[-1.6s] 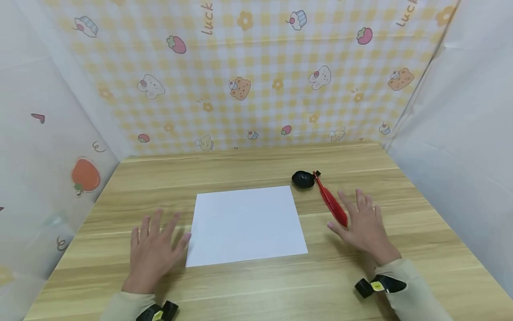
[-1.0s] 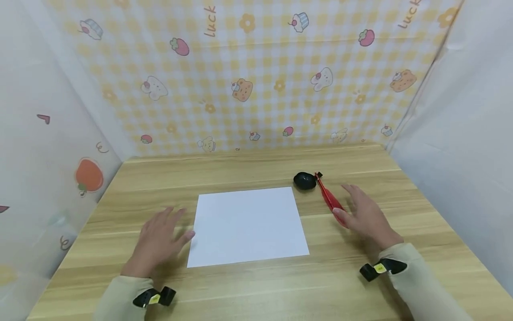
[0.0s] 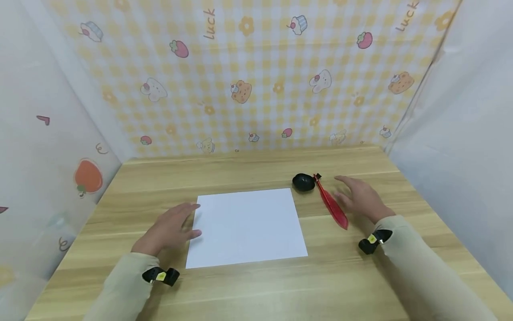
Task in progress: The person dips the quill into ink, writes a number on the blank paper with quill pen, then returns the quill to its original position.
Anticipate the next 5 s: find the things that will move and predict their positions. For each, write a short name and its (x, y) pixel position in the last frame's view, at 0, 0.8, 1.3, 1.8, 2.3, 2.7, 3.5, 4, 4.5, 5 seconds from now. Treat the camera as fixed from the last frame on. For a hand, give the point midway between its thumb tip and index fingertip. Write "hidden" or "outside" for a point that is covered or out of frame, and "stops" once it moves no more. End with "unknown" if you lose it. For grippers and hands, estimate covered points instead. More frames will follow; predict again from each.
red feather quill pen: (331, 203) (331, 203) (331, 203) (331, 203) (331, 203) (331, 203) (332, 205) (333, 205) (329, 202) (321, 199)
right hand: (334, 187) (327, 186) (324, 185) (321, 185) (320, 187) (320, 187) (320, 189) (322, 188) (322, 185) (315, 184)

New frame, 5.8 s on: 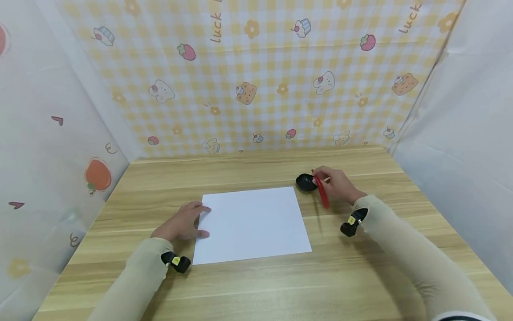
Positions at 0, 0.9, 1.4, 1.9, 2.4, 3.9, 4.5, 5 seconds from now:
red feather quill pen: (321, 190) (338, 175) (341, 168) (343, 163) (339, 162) (323, 160) (318, 157) (316, 158)
right hand: (312, 179) (316, 170) (317, 170) (316, 170) (313, 172) (308, 175) stops

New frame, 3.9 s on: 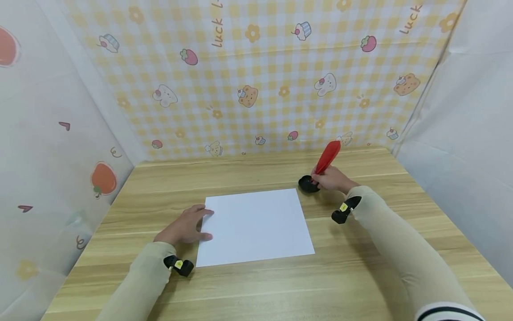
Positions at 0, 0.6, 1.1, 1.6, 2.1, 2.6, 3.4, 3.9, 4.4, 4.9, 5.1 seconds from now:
red feather quill pen: (325, 161) (320, 159) (318, 159) (318, 159) (321, 157) (318, 158) (306, 160) (296, 163) (288, 167) (282, 170) (280, 171)
right hand: (310, 177) (308, 176) (307, 177) (308, 177) (310, 176) (303, 174) (286, 177) (277, 180) (270, 185) (262, 187) (260, 187)

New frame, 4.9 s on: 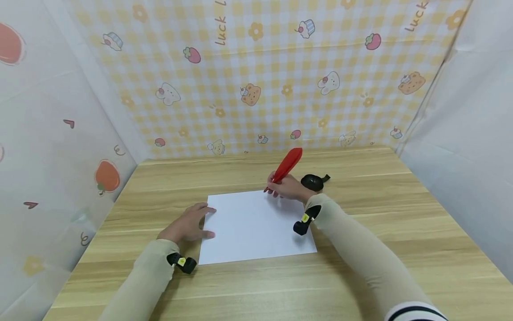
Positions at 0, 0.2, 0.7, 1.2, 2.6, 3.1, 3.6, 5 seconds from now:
red feather quill pen: (285, 169) (282, 170) (278, 171) (275, 173) (271, 173) stops
right hand: (265, 186) (262, 186) (259, 187) (256, 188) (252, 187) stops

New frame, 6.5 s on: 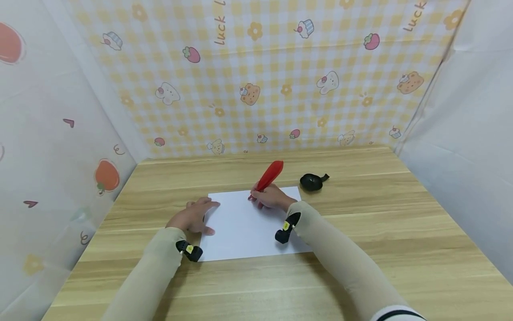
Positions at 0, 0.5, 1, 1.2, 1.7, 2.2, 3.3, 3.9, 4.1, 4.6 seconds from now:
red feather quill pen: (267, 179) (266, 181) (267, 182) (267, 183) (267, 186) (268, 188) (269, 195) (270, 198) (270, 199) (272, 202)
right hand: (248, 195) (248, 198) (248, 201) (248, 202) (248, 206) (248, 209) (250, 218) (252, 224) (253, 225) (255, 229)

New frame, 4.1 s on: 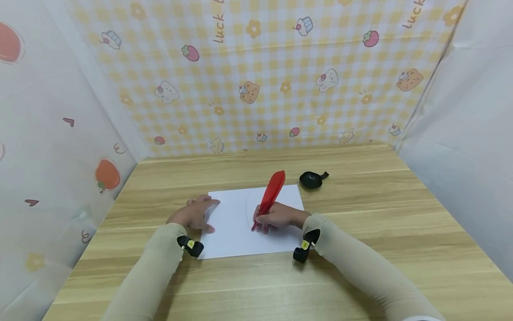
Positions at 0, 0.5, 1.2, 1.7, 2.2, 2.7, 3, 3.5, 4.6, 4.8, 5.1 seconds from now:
red feather quill pen: (269, 197) (272, 200) (276, 203) (279, 204) (281, 202) (284, 198) (284, 198) (285, 194) (284, 190) stops
right hand: (252, 223) (255, 226) (259, 231) (264, 233) (267, 231) (270, 228) (270, 226) (271, 223) (270, 218) (270, 216) (269, 213)

